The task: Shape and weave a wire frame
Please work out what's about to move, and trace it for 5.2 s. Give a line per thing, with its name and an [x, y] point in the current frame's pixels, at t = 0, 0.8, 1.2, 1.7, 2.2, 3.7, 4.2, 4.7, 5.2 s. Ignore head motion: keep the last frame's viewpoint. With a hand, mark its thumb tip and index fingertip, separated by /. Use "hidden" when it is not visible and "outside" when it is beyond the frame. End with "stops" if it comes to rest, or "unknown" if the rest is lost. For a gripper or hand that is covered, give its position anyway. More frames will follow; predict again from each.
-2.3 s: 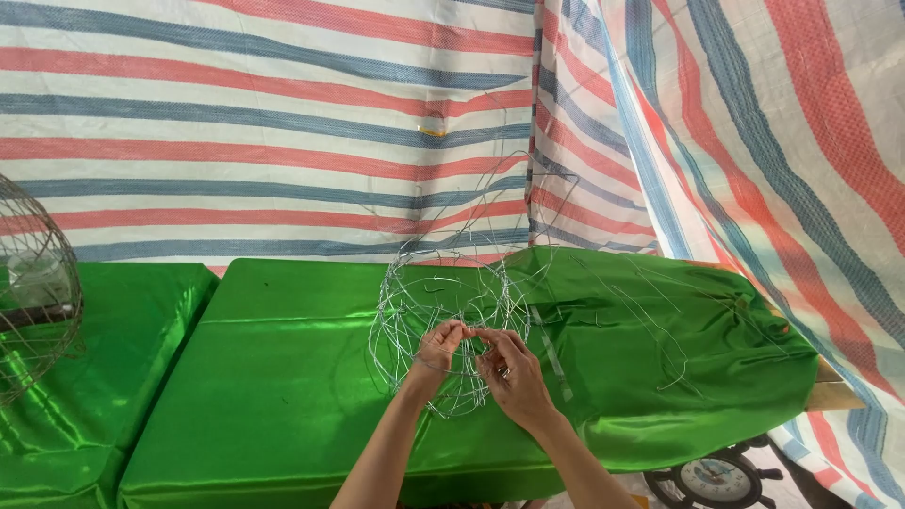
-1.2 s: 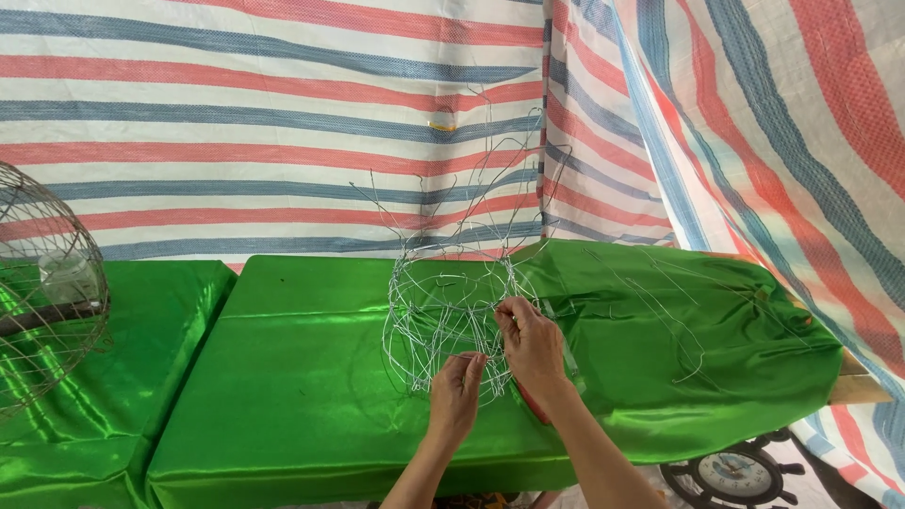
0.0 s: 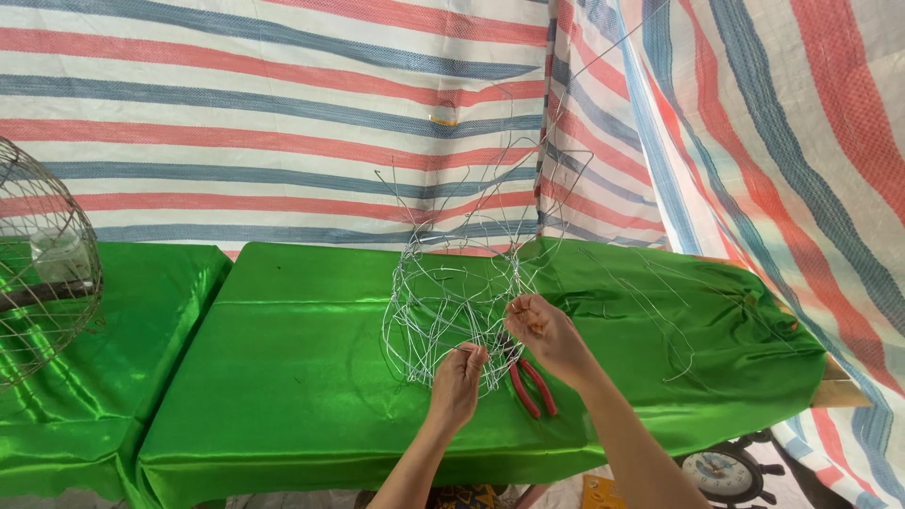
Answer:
silver wire cage frame: [455, 314] [461, 312] [460, 312] [464, 315] [485, 330] stops
left hand: [479, 350]/[486, 364] [477, 350]/[485, 360] [475, 352]/[484, 367] [480, 384]/[456, 422] [487, 299]/[488, 291] [494, 312]/[488, 316] [490, 320]/[482, 312] [488, 327]/[483, 319] [502, 323]/[492, 315]
right hand: [505, 324]/[505, 317] [514, 280]/[511, 276] [523, 296]/[513, 289] [521, 300]/[513, 295] [533, 281]/[526, 283] [532, 323]/[521, 330] [523, 338]/[519, 331] [533, 325]/[525, 316] [532, 315]/[522, 328]

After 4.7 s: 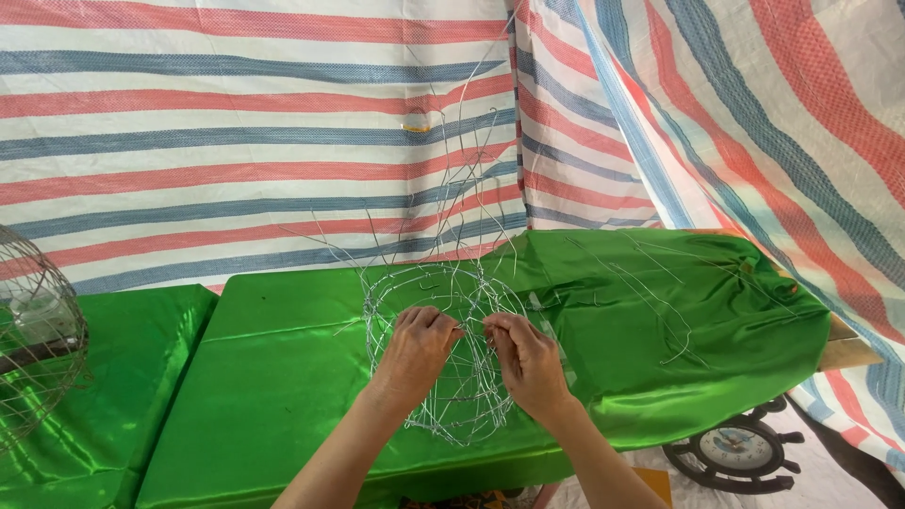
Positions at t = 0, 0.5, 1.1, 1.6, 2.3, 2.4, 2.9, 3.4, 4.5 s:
left hand: [459, 336]/[454, 329] [470, 332]/[460, 324] [463, 333]/[454, 329] [447, 337]/[451, 333] [449, 335]/[452, 332] [444, 333]/[453, 333] [465, 332]/[455, 332] [459, 324]/[447, 325] [464, 318]/[446, 321]
right hand: [496, 332]/[487, 323] [494, 321]/[487, 336] [487, 336]/[488, 339] [486, 334]/[484, 334] [495, 348]/[480, 340] [489, 344]/[475, 332] [490, 334]/[478, 333] [516, 332]/[500, 344] [516, 329]/[503, 317]

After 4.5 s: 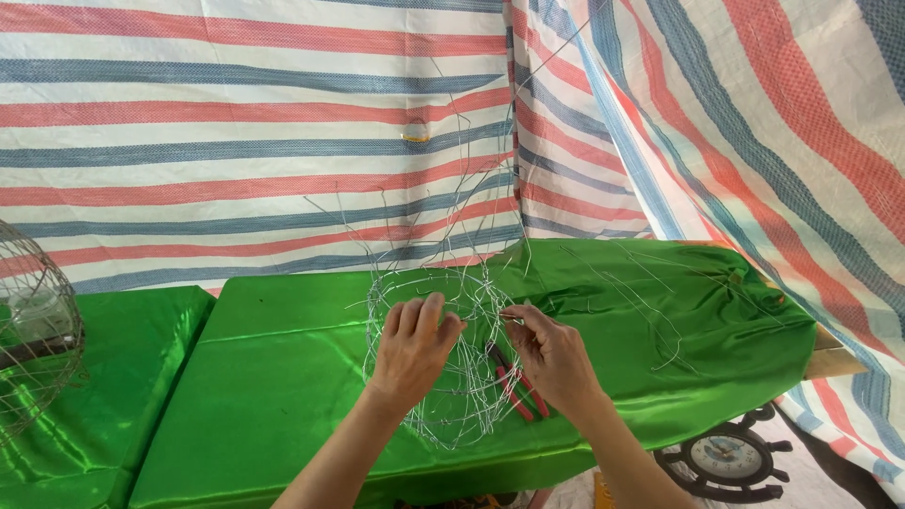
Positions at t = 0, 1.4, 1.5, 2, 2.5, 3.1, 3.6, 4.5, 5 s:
silver wire cage frame: [443, 349] [451, 353] [449, 354] [451, 355] [453, 359] stops
left hand: [463, 318]/[446, 320] [455, 336]/[456, 337] [460, 332]/[454, 338] [473, 329]/[465, 329] [468, 341]/[464, 337] [452, 348]/[459, 343] [463, 353]/[458, 355] [481, 354]/[465, 352] [479, 354]/[468, 363]
right hand: [513, 329]/[501, 317] [448, 409]/[449, 370] [476, 380]/[478, 354] [494, 321]/[487, 323] [499, 348]/[497, 331] [500, 353]/[498, 338] [483, 385]/[487, 360] [474, 392]/[471, 367] [471, 393]/[469, 368]

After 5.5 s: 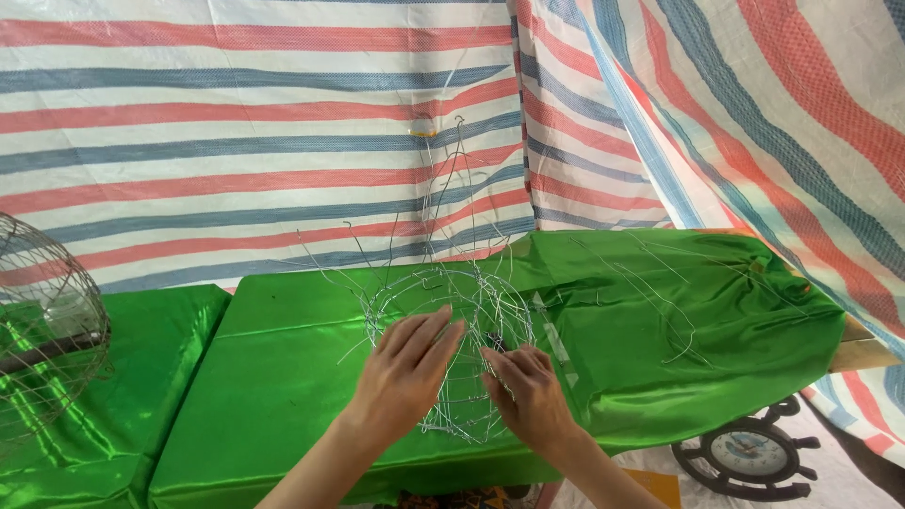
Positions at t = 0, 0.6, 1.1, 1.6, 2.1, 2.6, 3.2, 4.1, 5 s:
silver wire cage frame: [451, 349] [433, 355] [426, 352] [437, 353] [447, 347] stops
left hand: [440, 346]/[459, 325] [456, 411]/[446, 378] [438, 416]/[441, 381] [455, 383]/[450, 358] [480, 383]/[463, 364] [474, 391]/[461, 379] [472, 339]/[475, 317] [461, 330]/[460, 327] [464, 326]/[473, 355]
right hand: [485, 377]/[483, 353] [434, 345]/[456, 335] [439, 356]/[448, 332] [475, 382]/[482, 368] [500, 375]/[493, 345] [504, 305]/[507, 323] [474, 322]/[477, 324] [445, 275]/[456, 280] [442, 271]/[457, 277]

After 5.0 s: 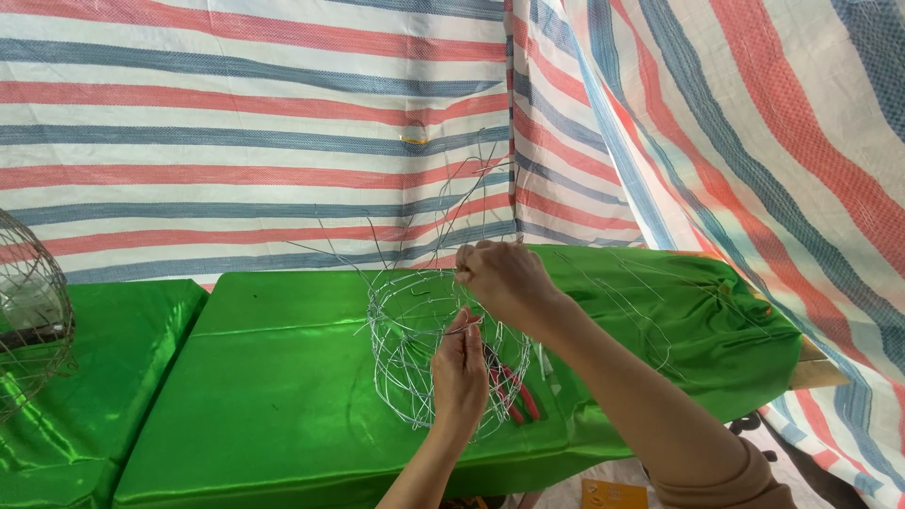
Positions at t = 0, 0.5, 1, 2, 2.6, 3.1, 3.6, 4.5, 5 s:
silver wire cage frame: [450, 346] [446, 348] [446, 346] [483, 337] [496, 335] [477, 335] [436, 349] [425, 353] [425, 353]
left hand: [474, 329]/[481, 358] [473, 360]/[471, 339] [335, 363]/[327, 341] [447, 333]/[437, 299] [492, 332]/[487, 299] [456, 343]/[452, 311] [399, 360]/[378, 321] [335, 457]/[322, 430] [338, 461]/[321, 432]
right hand: [455, 273]/[468, 280] [514, 387]/[520, 398] [495, 346]/[495, 324] [546, 287]/[539, 277] [569, 293]/[557, 293] [555, 300]/[538, 296] [489, 302]/[482, 294] [487, 403]/[490, 390] [483, 401]/[485, 394]

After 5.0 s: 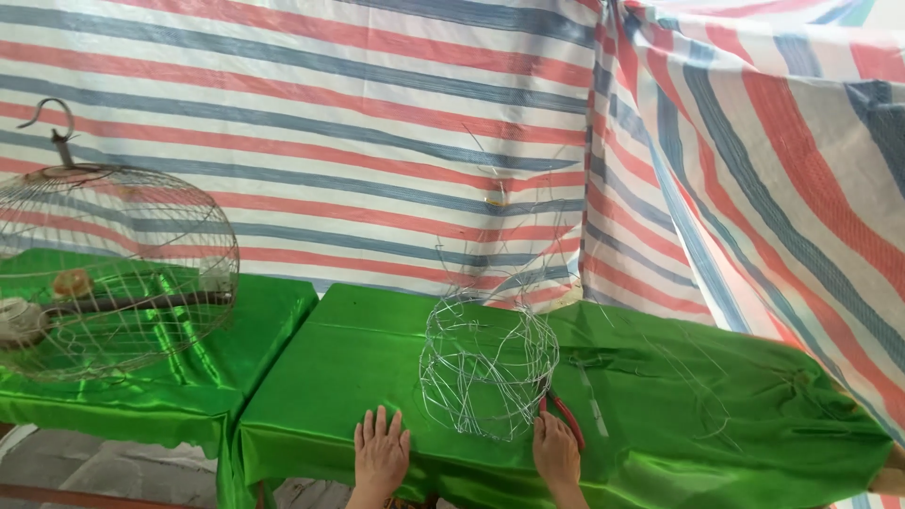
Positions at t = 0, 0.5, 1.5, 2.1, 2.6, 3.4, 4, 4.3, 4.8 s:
silver wire cage frame: [488, 366] [488, 366] [488, 366] [488, 366] [488, 366] [515, 324] [490, 301] [500, 309] [512, 319]
left hand: [408, 431]/[397, 408] [413, 431]/[400, 408] [412, 432]/[403, 408] [415, 430]/[406, 407] [418, 426]/[411, 399] [455, 269]/[449, 255] [460, 279]/[465, 257] [472, 285]/[477, 271] [485, 296]/[490, 292]
right hand: [538, 417]/[541, 415] [542, 420]/[544, 419] [540, 420]/[544, 416] [541, 423]/[542, 419] [532, 441]/[539, 425] [521, 326]/[544, 292] [542, 277]/[536, 260] [556, 287]/[557, 268] [542, 328]/[543, 305]

